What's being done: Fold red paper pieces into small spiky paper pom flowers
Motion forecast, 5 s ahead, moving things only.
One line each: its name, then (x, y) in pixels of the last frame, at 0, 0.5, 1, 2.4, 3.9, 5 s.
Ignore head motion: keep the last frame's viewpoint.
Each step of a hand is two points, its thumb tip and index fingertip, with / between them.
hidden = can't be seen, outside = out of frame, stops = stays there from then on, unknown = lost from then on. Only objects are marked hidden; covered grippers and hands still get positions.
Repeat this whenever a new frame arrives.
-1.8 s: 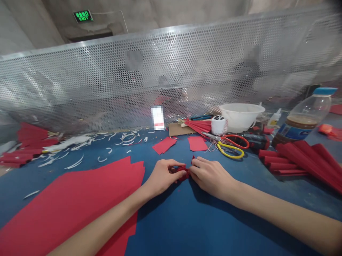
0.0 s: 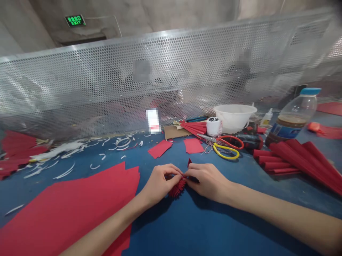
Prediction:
spiky red paper pom flower: (177, 186) (175, 191) (174, 188) (175, 183) (174, 183) (173, 179)
small folded red paper triangle: (190, 161) (190, 161) (190, 161) (181, 172) stops
left hand: (182, 175)/(185, 181) (181, 182)/(184, 185) (181, 177)/(182, 182) (179, 174)/(182, 179) stops
right hand: (189, 179)/(185, 179) (186, 181)/(186, 184) (192, 156)/(195, 165) (187, 175)/(181, 173) stops

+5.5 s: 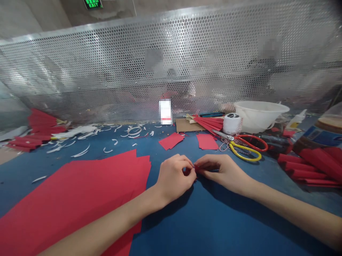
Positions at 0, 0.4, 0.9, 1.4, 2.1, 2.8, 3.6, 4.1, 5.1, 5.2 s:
spiky red paper pom flower: (186, 171) (188, 171) (188, 171) (188, 173) (192, 178) hidden hidden (189, 174) (190, 176) (191, 176)
right hand: (204, 173)/(195, 168) (202, 170)/(197, 169) (202, 170)/(198, 169) (202, 170)/(197, 169) (206, 174)/(205, 177) (207, 173)/(211, 180) (207, 173)/(212, 180) (206, 172)/(210, 179) (202, 171)/(198, 166) (203, 169)/(200, 169)

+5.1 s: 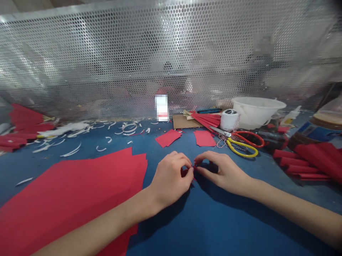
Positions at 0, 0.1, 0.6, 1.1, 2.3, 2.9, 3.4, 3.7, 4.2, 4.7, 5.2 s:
spiky red paper pom flower: (188, 175) (189, 175) (191, 181) (190, 181) (189, 179) (189, 178) (191, 178) (189, 175) (190, 177) (185, 178) (187, 177)
left hand: (190, 167)/(193, 173) (190, 167)/(192, 172) (189, 166)/(190, 169) (187, 179)/(192, 182) (189, 176)/(195, 178) (191, 176)/(193, 179) (189, 171)/(193, 177) (194, 180)/(193, 179) (188, 178)/(197, 184) (193, 182)/(193, 181) (186, 182)/(199, 173)
right hand: (200, 169)/(196, 164) (201, 167)/(198, 167) (200, 175)/(197, 173) (203, 178)/(204, 179) (198, 182)/(200, 186) (198, 183)/(198, 187) (202, 188)/(197, 192) (202, 171)/(196, 162) (204, 169)/(201, 169) (204, 167)/(200, 164) (206, 167)/(200, 168)

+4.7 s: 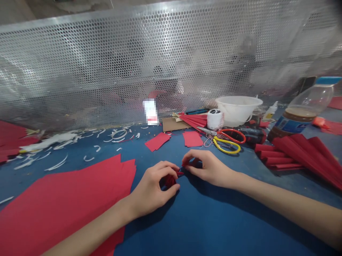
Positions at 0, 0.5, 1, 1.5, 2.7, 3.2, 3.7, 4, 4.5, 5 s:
spiky red paper pom flower: (170, 181) (172, 179) (171, 178) (172, 177) (170, 163) (173, 167) (174, 166) (171, 162) (173, 165) (173, 166)
small folded red paper triangle: hidden hidden hidden hidden (191, 169) (183, 164) (184, 162) (184, 160) (180, 171) (179, 173)
left hand: (178, 184)/(177, 184) (171, 185)/(183, 174) (172, 182)/(181, 176) (172, 179)/(179, 174) (168, 163)/(169, 152) (172, 167)/(176, 159) (167, 163)/(176, 166) (168, 162)/(171, 157) (173, 172)/(174, 161) (173, 174)/(173, 163)
right hand: (189, 168)/(184, 165) (191, 167)/(186, 169) (189, 180)/(181, 184) (188, 174)/(177, 176) (187, 170)/(183, 171) (185, 165)/(187, 163) (187, 154)/(184, 149) (185, 166)/(180, 158) (185, 173)/(178, 171) (185, 176)/(178, 174)

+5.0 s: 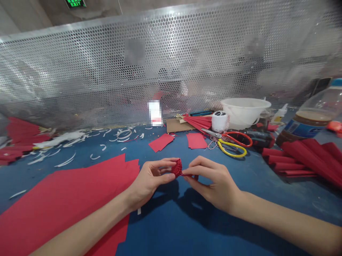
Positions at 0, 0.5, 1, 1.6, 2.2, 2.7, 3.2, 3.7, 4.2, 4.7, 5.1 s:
right hand: (188, 178)/(182, 175) (189, 178)/(181, 177) (189, 173)/(182, 165) (194, 179)/(180, 175) (193, 182)/(185, 184) (192, 183)/(185, 185) (191, 181)/(183, 183) (189, 178)/(184, 165) (188, 175)/(185, 167) (186, 177)/(185, 170) (186, 175)/(183, 165)

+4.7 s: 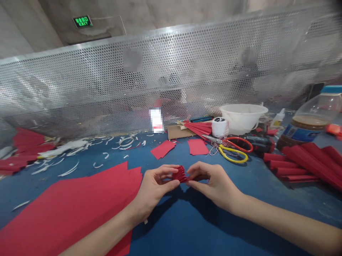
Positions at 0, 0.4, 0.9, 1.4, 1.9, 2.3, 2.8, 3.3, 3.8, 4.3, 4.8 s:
right hand: (189, 184)/(188, 177) (188, 182)/(186, 172) (191, 180)/(188, 176) (191, 179)/(187, 162) (189, 180)/(189, 185) (189, 179)/(189, 185) (189, 183)/(185, 178) (189, 187)/(182, 175) (188, 186)/(184, 173) (188, 182)/(185, 173) (188, 185)/(188, 178)

